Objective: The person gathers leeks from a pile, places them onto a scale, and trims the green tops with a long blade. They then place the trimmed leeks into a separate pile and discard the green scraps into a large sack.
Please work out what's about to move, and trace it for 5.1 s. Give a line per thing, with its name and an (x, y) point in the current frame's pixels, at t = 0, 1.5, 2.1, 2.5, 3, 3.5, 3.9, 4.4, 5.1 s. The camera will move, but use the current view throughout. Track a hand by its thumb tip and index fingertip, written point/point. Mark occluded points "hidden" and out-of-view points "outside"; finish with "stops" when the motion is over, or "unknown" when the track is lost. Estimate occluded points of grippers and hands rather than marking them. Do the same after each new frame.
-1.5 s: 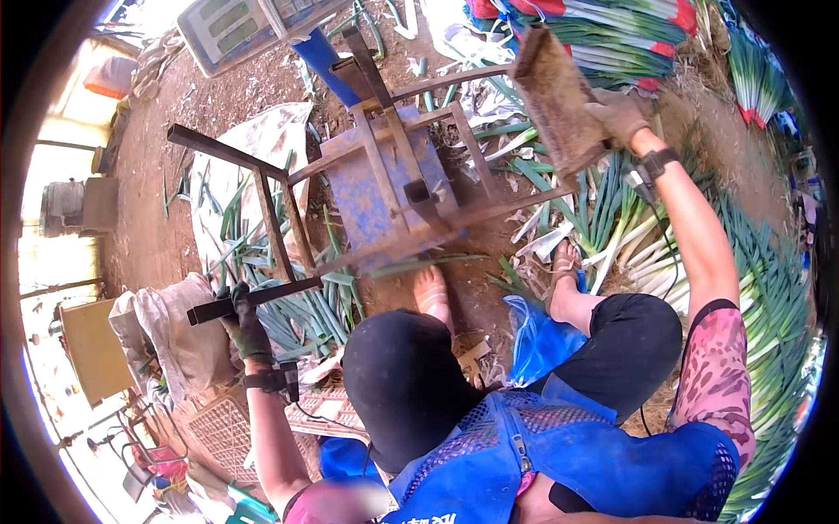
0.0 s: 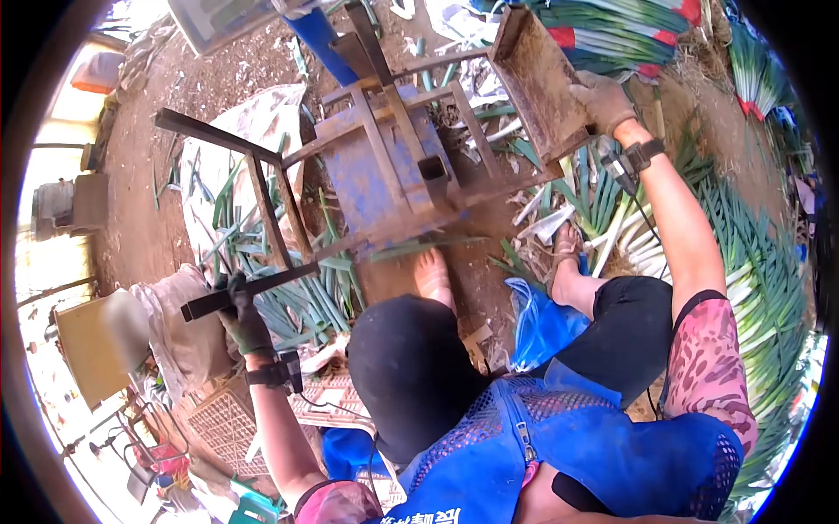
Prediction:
rusty metal rack with end plate: (380, 177) (378, 149) stops
left hand: (237, 287)/(225, 275) (314, 291)/(309, 286) (453, 350)/(468, 291) (488, 361)/(506, 309) (612, 319)/(609, 296) (596, 304)/(587, 285) (605, 310)/(595, 293) (633, 311)/(624, 290) (694, 379)/(698, 373)
right hand: (572, 89)/(568, 79) (612, 115)/(609, 107) (676, 244)/(674, 249) (684, 311)/(683, 309) outside outside outside (743, 297)/(743, 286) (685, 390)/(680, 393)

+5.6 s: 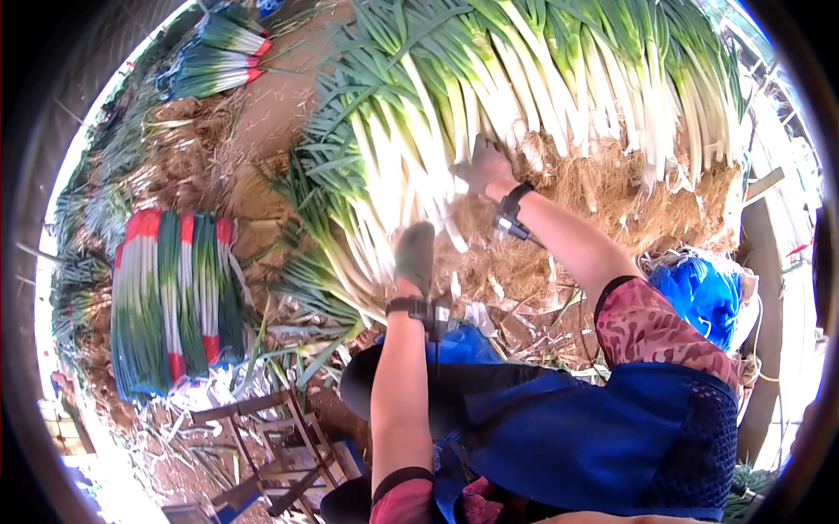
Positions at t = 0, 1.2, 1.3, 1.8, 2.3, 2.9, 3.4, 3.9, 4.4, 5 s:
bunch of leeks: (426, 111) (426, 111) (426, 111) (435, 133) (421, 120) (424, 195) (304, 194) (135, 420) outside (290, 510)
left hand: (425, 229)/(423, 225) (440, 201)/(442, 203) (443, 199)/(446, 201) (435, 198)/(436, 199) (433, 189)/(442, 187) (444, 286)/(443, 254) (297, 493)/(309, 444) unknown
right hand: (457, 166)/(483, 136) (475, 179)/(484, 137) (461, 179)/(473, 137) (421, 148)/(452, 133) (445, 140)/(432, 146) (452, 265)/(442, 252) (305, 498)/(295, 474) unknown

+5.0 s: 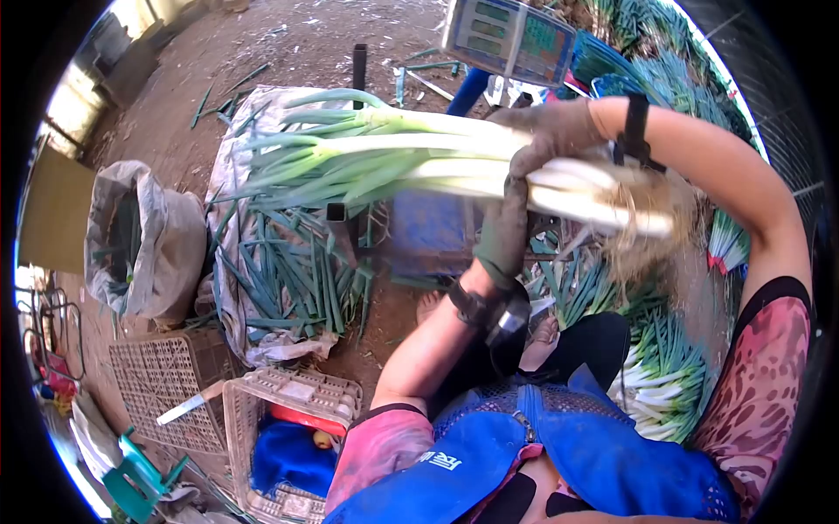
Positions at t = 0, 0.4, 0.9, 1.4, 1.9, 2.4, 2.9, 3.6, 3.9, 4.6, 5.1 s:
bunch of leeks: (433, 157) (458, 145) (490, 148) (483, 155) (502, 168) (489, 159) (462, 171) (473, 184) (487, 171) (488, 173) (505, 173)
left hand: (522, 169)/(543, 173) (478, 175)/(472, 166) (484, 157)/(472, 146) (567, 161)/(569, 111) (470, 232)/(466, 212) (467, 202)/(466, 188) (417, 208)/(424, 207) (443, 243)/(445, 236) (446, 232)/(444, 231) (471, 183)/(461, 174) (490, 200)/(490, 172)
right hand: (514, 178)/(490, 136) (565, 128)/(565, 121) (531, 209)/(528, 182) (534, 195)/(523, 179) (537, 214)/(534, 198) (504, 169)/(501, 137) (501, 171)/(497, 144) (498, 185)/(484, 164) (525, 169)/(519, 152) (515, 157)/(511, 154) (524, 204)/(525, 189)

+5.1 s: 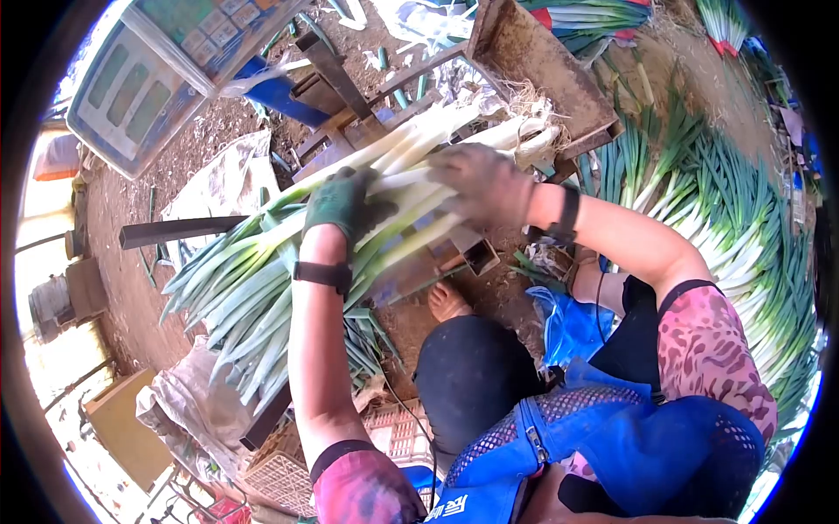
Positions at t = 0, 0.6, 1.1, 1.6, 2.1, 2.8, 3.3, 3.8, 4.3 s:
bunch of leeks: (367, 210) (349, 211) (359, 203) (364, 206) (364, 204) (360, 208) (366, 207) (375, 206) (355, 213)
single long leek: (347, 203) (339, 252) (335, 254) (317, 207) (231, 192) (294, 190) (277, 192) (237, 189) (149, 310)
left hand: (394, 222)/(373, 174) (401, 251)/(382, 219) (381, 259)/(362, 235) (335, 175)/(330, 155) (244, 186)/(229, 163) (308, 184)/(306, 161) (298, 187)/(294, 189) (270, 177)/(252, 180) (187, 265)/(187, 293)
right hand: (442, 196)/(430, 169) (440, 165)/(405, 117) (475, 138)/(468, 112) (477, 98)/(471, 78) (401, 159)/(381, 117) (428, 115)/(422, 83) (429, 121)/(442, 99) (454, 159)/(446, 135) (424, 184)/(414, 146)

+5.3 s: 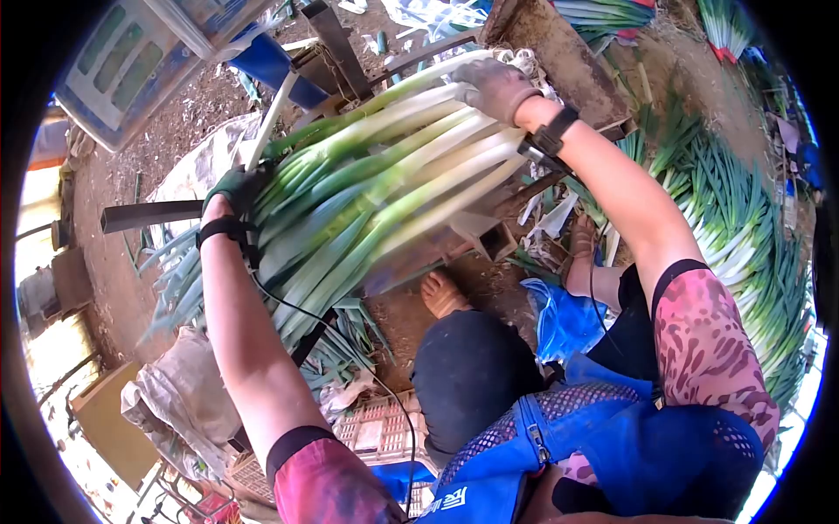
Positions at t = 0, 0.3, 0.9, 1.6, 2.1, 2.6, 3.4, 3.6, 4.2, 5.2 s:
bunch of leeks: (367, 183) (370, 176) (371, 180) (374, 172) (363, 177) (362, 173) (352, 179) (349, 189) (352, 184) (347, 189)
single long leek: (243, 181) (249, 174) (247, 181) (250, 248) (329, 262) (369, 215) (372, 230) (370, 224) (353, 201) (353, 201)
left hand: (270, 167)/(260, 170) (267, 165)/(258, 169) (266, 168)/(247, 159) (268, 230)/(255, 218) (350, 251)/(343, 228) (398, 210)/(384, 192) (401, 231)/(388, 229) (414, 212)/(398, 211) (250, 220)/(222, 225) (219, 236)/(197, 236)
right hand: (460, 93)/(459, 81) (432, 115)/(435, 103) (489, 96)/(485, 86) (500, 128)/(497, 118) (529, 111)/(535, 109) (523, 137)/(502, 121) (528, 173)/(542, 135) (494, 177)/(501, 112) (505, 116)/(505, 105) (413, 122)/(402, 102)

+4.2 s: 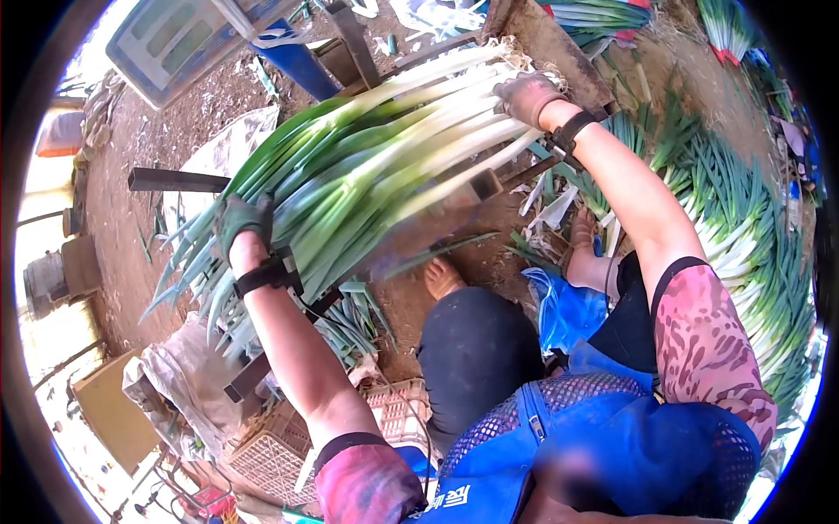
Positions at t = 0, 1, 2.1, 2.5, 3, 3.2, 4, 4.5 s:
bunch of leeks: (361, 164) (356, 169) (351, 175) (360, 170) (373, 172) (373, 171) (394, 166) (434, 157)
left hand: (266, 192)/(239, 197) (235, 209)/(214, 210) (141, 308)/(135, 306) (279, 128)/(271, 130) (315, 133)/(307, 148) (319, 137)/(314, 133) (387, 169)/(370, 119) (662, 271)/(675, 234)
right hand: (501, 106)/(501, 96) (416, 110)/(407, 93) (424, 78)/(422, 78) (443, 69)/(444, 66) (450, 97)/(440, 80) (456, 95)/(446, 79) (778, 280)/(783, 265) (618, 307)/(617, 310)

